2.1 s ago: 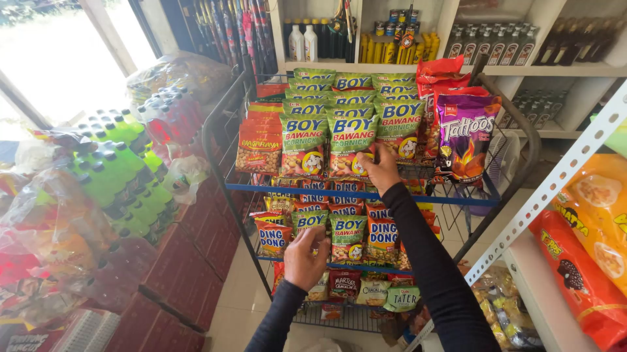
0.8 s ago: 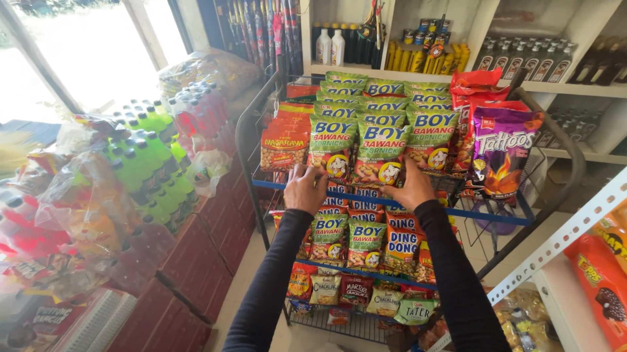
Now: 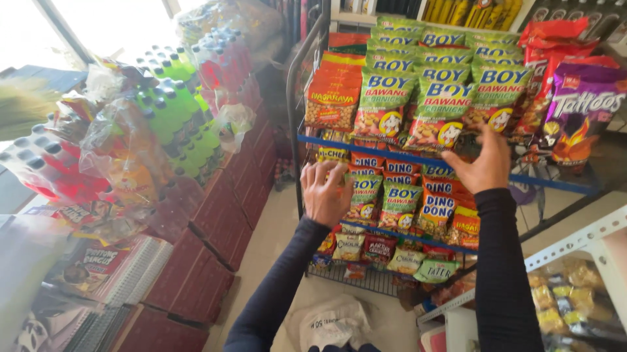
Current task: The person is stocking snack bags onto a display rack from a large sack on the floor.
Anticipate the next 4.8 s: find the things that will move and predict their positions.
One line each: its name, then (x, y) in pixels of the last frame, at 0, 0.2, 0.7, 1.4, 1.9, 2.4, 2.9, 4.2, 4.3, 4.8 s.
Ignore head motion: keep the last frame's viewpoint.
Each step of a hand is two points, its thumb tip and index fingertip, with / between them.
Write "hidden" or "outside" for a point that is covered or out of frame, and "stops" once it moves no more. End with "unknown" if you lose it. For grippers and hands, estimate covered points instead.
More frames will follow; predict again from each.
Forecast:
white woven sack: (330, 323) (330, 323) (330, 323) (330, 323) (334, 329) (331, 335) (339, 322) (330, 306) (330, 308) (329, 320)
green Boy Bawang snack bag: hidden hidden hidden hidden hidden hidden outside (353, 322) (342, 326) (330, 330)
left hand: (350, 179)/(344, 167) (326, 251)/(323, 240) outside outside outside outside outside (309, 274)/(301, 274) (313, 283)/(310, 269) (339, 320)/(342, 307)
right hand: (443, 156)/(476, 124) (452, 200)/(489, 187) outside outside outside outside outside (369, 324)/(366, 313) (356, 327)/(354, 315) (336, 324)/(346, 309)

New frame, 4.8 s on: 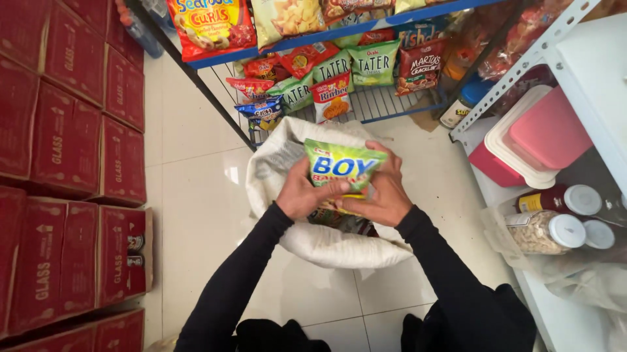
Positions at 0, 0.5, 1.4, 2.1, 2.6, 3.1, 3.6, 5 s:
white woven sack: (323, 205) (323, 206) (340, 217) (339, 219) (332, 210) (332, 184) (342, 196) (348, 196)
green Boy Bawang snack bag: (341, 174) (335, 195) hidden hidden hidden (338, 212) stops
left hand: (345, 187)/(340, 161) (332, 204)/(324, 175) (316, 156)/(321, 162) (298, 175)/(276, 188) (332, 199)/(334, 215) (244, 203)/(260, 180) (273, 226)/(268, 219) (307, 191)/(280, 171)
right hand: (343, 203)/(350, 163) (367, 183)/(375, 147) (327, 245)/(326, 206) (369, 217)/(397, 178) (358, 196)/(353, 196) (424, 152)/(404, 144) (387, 177)/(420, 139) (309, 127)/(318, 122)

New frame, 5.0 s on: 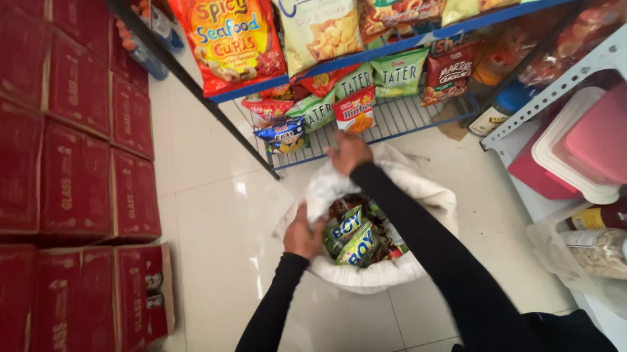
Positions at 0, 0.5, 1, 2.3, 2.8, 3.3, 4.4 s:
left hand: (326, 218)/(297, 197) (293, 177)/(292, 191) (359, 260)/(342, 240) unknown
right hand: (326, 149)/(336, 144) (383, 306)/(371, 286) (376, 283)/(389, 275) unknown

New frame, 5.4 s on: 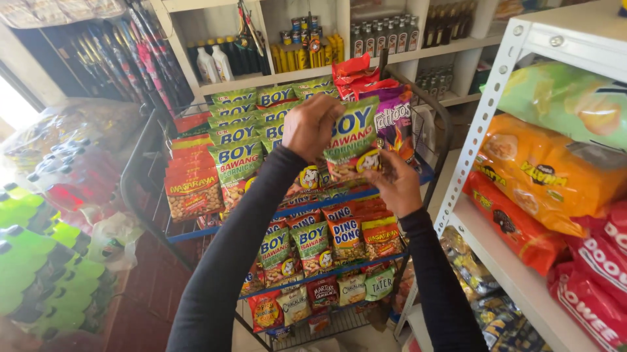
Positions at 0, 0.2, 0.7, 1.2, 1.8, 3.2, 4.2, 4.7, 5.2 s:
green Boy Bawang snack bag: (351, 140) (349, 132) (343, 153) (339, 152) (321, 149) stops
left hand: (340, 107)/(337, 108) (339, 102)/(337, 104) (333, 125)/(334, 125) (326, 128)/(328, 120) (292, 213)/(290, 197) outside outside outside outside
right hand: (364, 175)/(370, 153) (363, 162)/(373, 144) (353, 178)/(365, 164) (334, 196)/(340, 178) (372, 220)/(379, 208) outside outside outside outside

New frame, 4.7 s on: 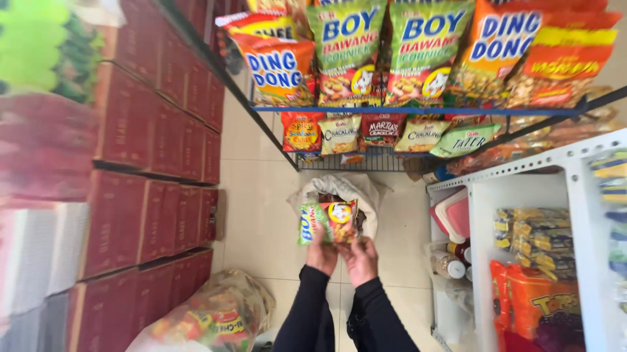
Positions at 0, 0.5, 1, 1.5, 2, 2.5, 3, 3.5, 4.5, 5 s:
green Boy Bawang snack bag: (328, 222) (332, 242) (366, 239) (370, 270) (380, 270) (408, 317) (406, 297) (465, 240) outside hidden
left hand: (322, 226)/(332, 219) (338, 240)/(335, 219) (386, 238)/(374, 204) (350, 211)/(354, 197) (349, 214)/(354, 209) (434, 299)/(416, 187) (418, 233)/(393, 234) outside/(447, 199) outside/(543, 122) unknown
right hand: (357, 239)/(358, 239) (347, 247)/(345, 222) (406, 197)/(396, 183) (454, 234)/(433, 196) (441, 241)/(445, 193) (450, 234)/(452, 183) (480, 265)/(491, 187) (580, 157)/(522, 172) outside unknown

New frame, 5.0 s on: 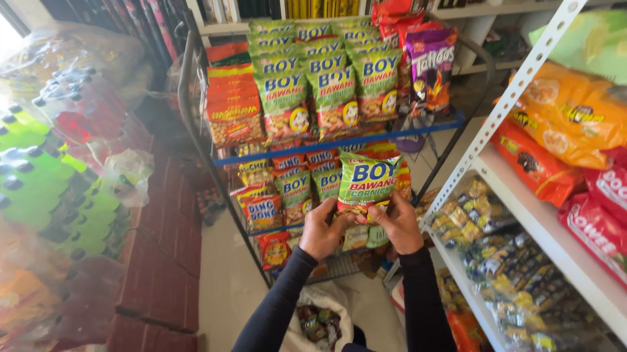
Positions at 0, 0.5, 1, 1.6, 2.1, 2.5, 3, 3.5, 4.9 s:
green Boy Bawang snack bag: (366, 186) (400, 110) (385, 111) (383, 107) (389, 92) (390, 105) (390, 93) (387, 96) (387, 108)
left hand: (353, 214)/(350, 204) (381, 140)/(372, 125) (373, 138)/(364, 126) (367, 135)/(361, 129) (338, 211)/(334, 198) (345, 171)/(341, 161) (375, 63)/(367, 65) (343, 57)/(335, 56) (352, 79)/(343, 73)
right hand: (374, 207)/(373, 189) (404, 124)/(405, 109) (394, 121)/(395, 109) (388, 126)/(396, 111) (388, 121)/(406, 102) (394, 100)/(421, 82) (366, 116)/(416, 74) (358, 120)/(411, 81) (324, 151)/(330, 118)

